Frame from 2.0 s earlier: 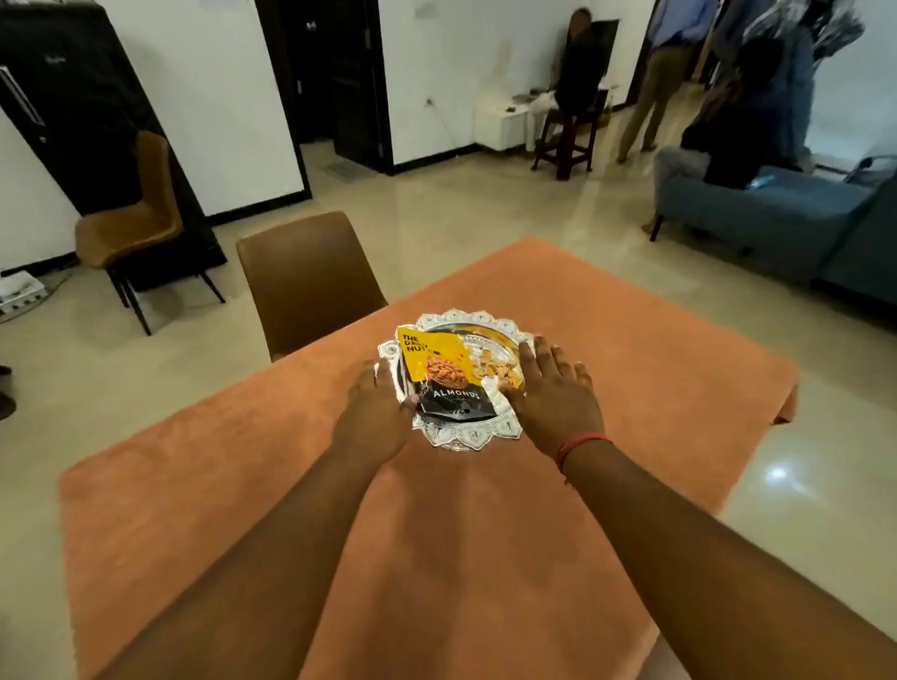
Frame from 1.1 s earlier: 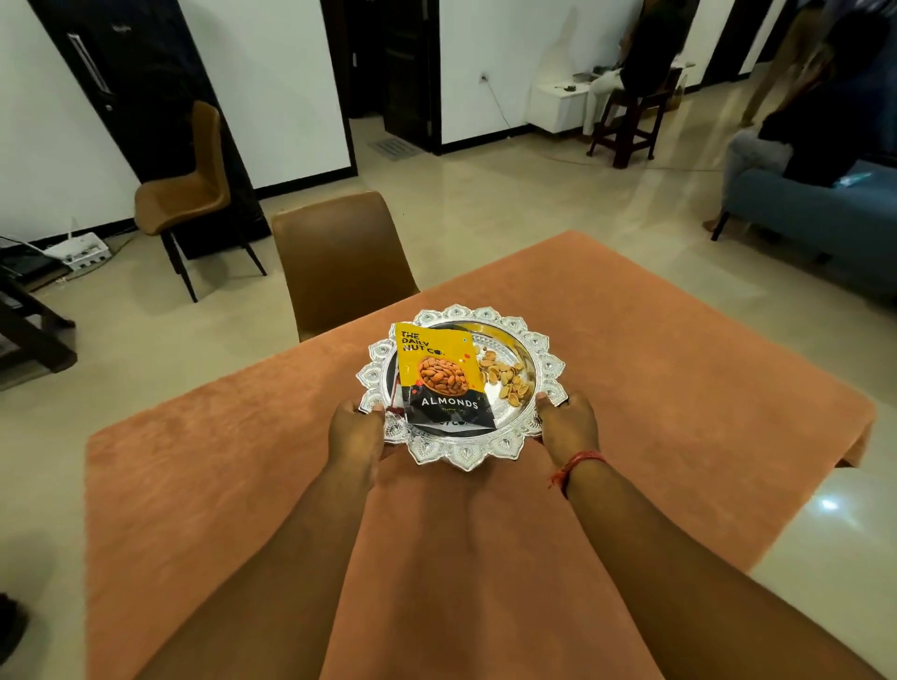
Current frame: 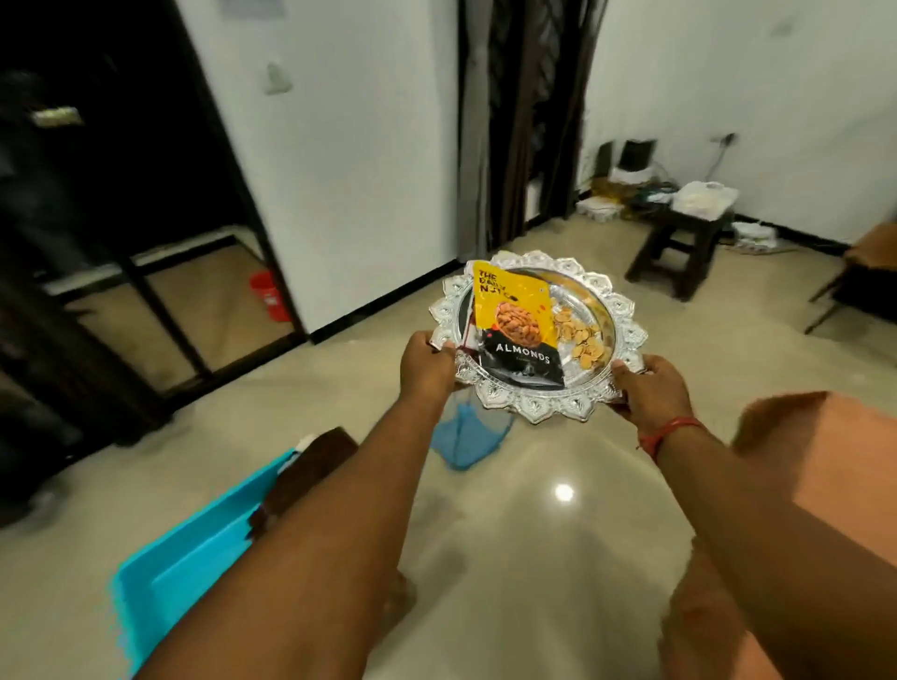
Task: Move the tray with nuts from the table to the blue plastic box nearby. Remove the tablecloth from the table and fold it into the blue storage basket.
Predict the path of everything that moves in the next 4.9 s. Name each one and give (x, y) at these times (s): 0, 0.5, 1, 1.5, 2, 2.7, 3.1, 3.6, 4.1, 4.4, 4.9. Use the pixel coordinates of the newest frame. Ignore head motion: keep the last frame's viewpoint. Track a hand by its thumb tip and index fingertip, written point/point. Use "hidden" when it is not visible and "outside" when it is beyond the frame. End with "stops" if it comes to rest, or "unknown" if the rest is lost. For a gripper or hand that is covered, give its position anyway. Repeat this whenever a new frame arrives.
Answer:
silver tray with almond packet and nuts: (535, 332) (251, 416) (144, 538) (140, 577) (136, 582) (119, 552) (119, 552) (119, 552) hidden hidden hidden
left hand: (449, 345)/(449, 343) (181, 476)/(180, 474) (82, 645)/(73, 659) outside outside (148, 576)/(106, 567) (235, 449)/(196, 426) (362, 429)/(357, 380) (583, 533)/(596, 457) (782, 673)/(785, 571) outside
right hand: (611, 366)/(617, 362) (335, 416)/(344, 413) (237, 510)/(251, 500) (236, 555)/(259, 537) (236, 565)/(258, 545) (205, 535)/(220, 495) (248, 441)/(256, 397) (378, 425)/(419, 389) (610, 554)/(682, 537) outside outside

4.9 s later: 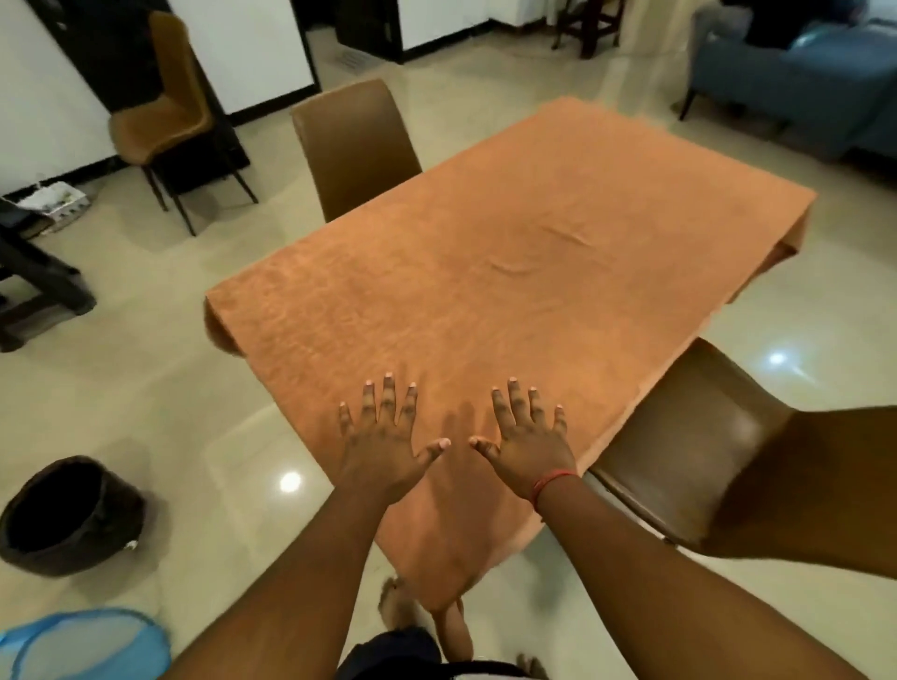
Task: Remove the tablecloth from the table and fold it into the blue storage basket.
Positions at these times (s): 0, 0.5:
left hand: (443, 434)/(407, 382) (400, 416)/(374, 377)
right hand: (472, 434)/(498, 389) (519, 424)/(547, 389)

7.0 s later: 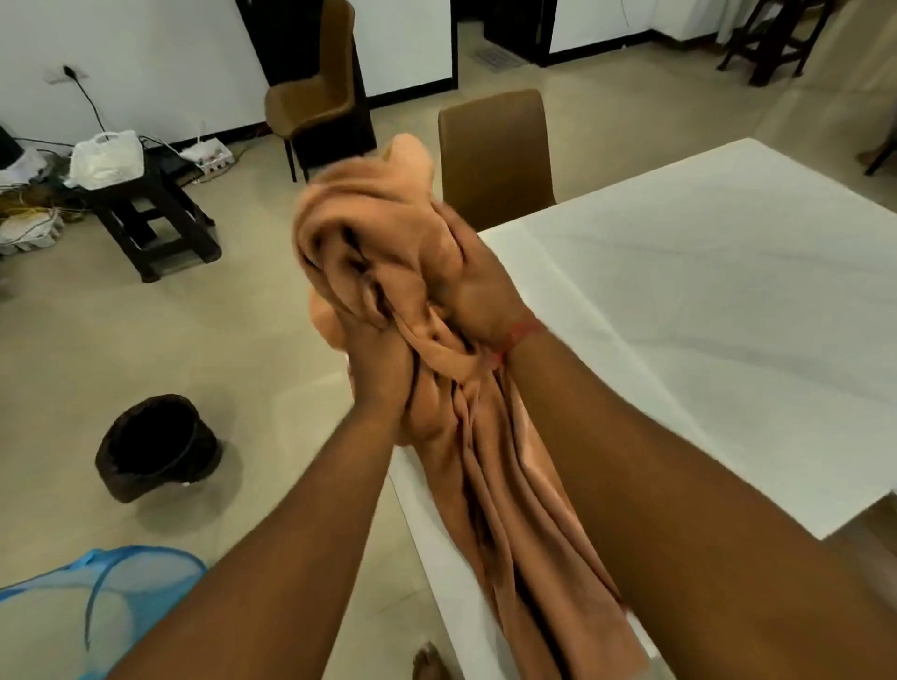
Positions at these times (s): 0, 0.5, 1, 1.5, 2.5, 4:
orange tablecloth: (413, 322) (480, 450) (484, 428) (367, 460) outside (44, 648)
left hand: (388, 290)/(372, 272) (471, 474)/(449, 425) (494, 439)/(480, 417) (333, 462)/(318, 442) outside outside
right hand: (409, 258)/(423, 205) (529, 482)/(551, 432) (532, 421)/(522, 413) (388, 450)/(370, 445) outside (37, 614)/(44, 606)

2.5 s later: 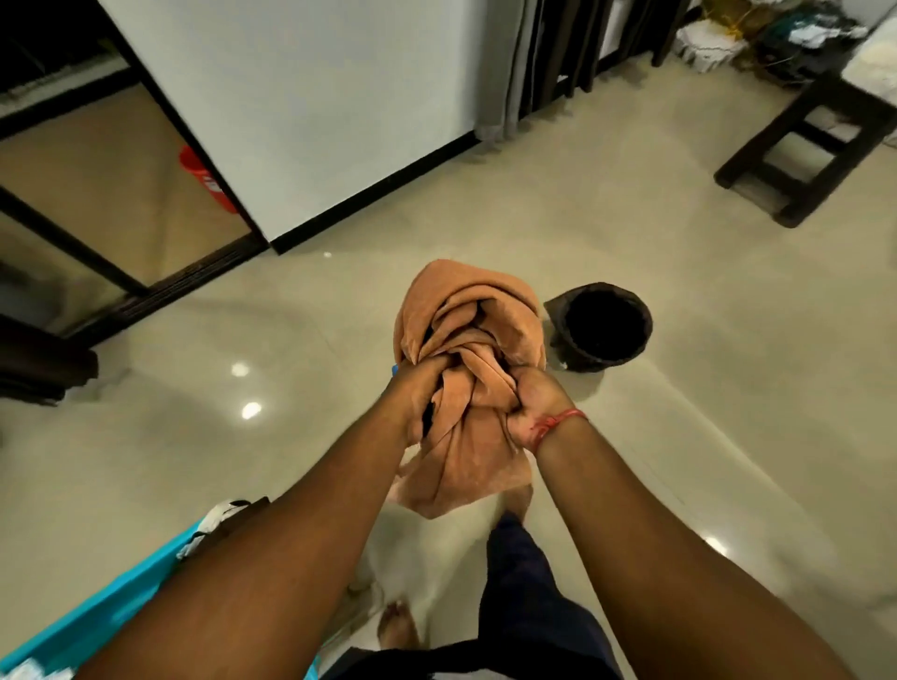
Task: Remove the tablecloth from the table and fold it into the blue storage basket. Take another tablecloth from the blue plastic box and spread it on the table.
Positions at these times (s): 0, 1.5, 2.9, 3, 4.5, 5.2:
orange tablecloth: (467, 372) (460, 389) (466, 388) (467, 389) (410, 422) (410, 422)
brown and white leaf-patterned tablecloth: (227, 524) (227, 524) (227, 524) (227, 524) (231, 615) (228, 635)
left hand: (460, 353)/(460, 363) (432, 379)/(429, 383) (444, 384)/(448, 377) (441, 394)/(446, 390) (260, 626)/(258, 629) outside
right hand: (495, 366)/(488, 356) (488, 381)/(490, 376) (489, 426)/(501, 406) (502, 427)/(504, 412) (280, 556)/(296, 539) outside

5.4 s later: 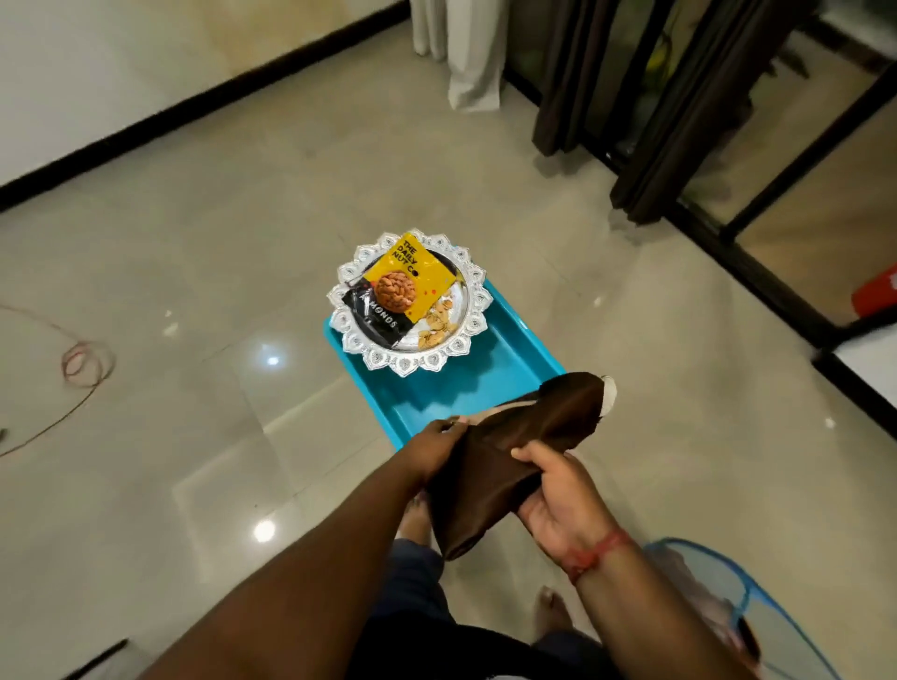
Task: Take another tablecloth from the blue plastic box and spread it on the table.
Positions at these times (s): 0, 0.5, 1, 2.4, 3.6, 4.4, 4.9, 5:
brown and white leaf-patterned tablecloth: (505, 451) (423, 561) outside hidden hidden hidden hidden hidden
left hand: (464, 419)/(462, 430) (355, 624)/(367, 625) outside unknown
right hand: (510, 454)/(499, 431) outside/(358, 648) unknown

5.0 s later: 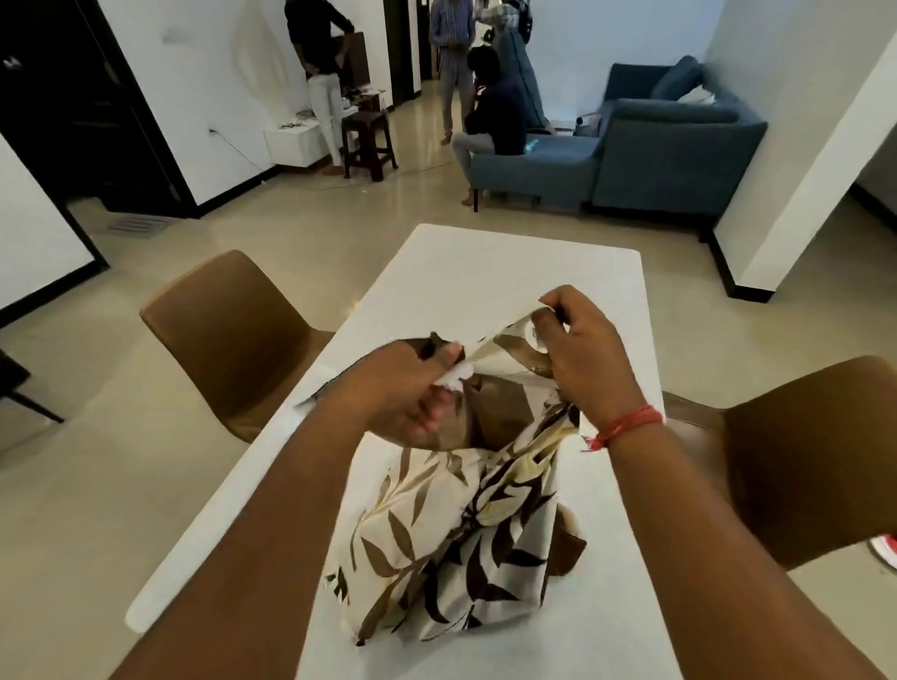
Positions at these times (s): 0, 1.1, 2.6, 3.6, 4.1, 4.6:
brown and white leaf-patterned tablecloth: (462, 491) (454, 406) (459, 482) (468, 341) (443, 297) (429, 391)
left hand: (459, 340)/(445, 397) (308, 324)/(315, 309) (401, 404)/(408, 396) (447, 291)/(445, 294) (326, 352)/(329, 347) (306, 503)/(325, 477)
right hand: (540, 309)/(534, 316) (593, 344)/(578, 333) (553, 409)/(537, 411) (492, 290)/(490, 294) (585, 365)/(576, 352) (504, 568)/(506, 545)

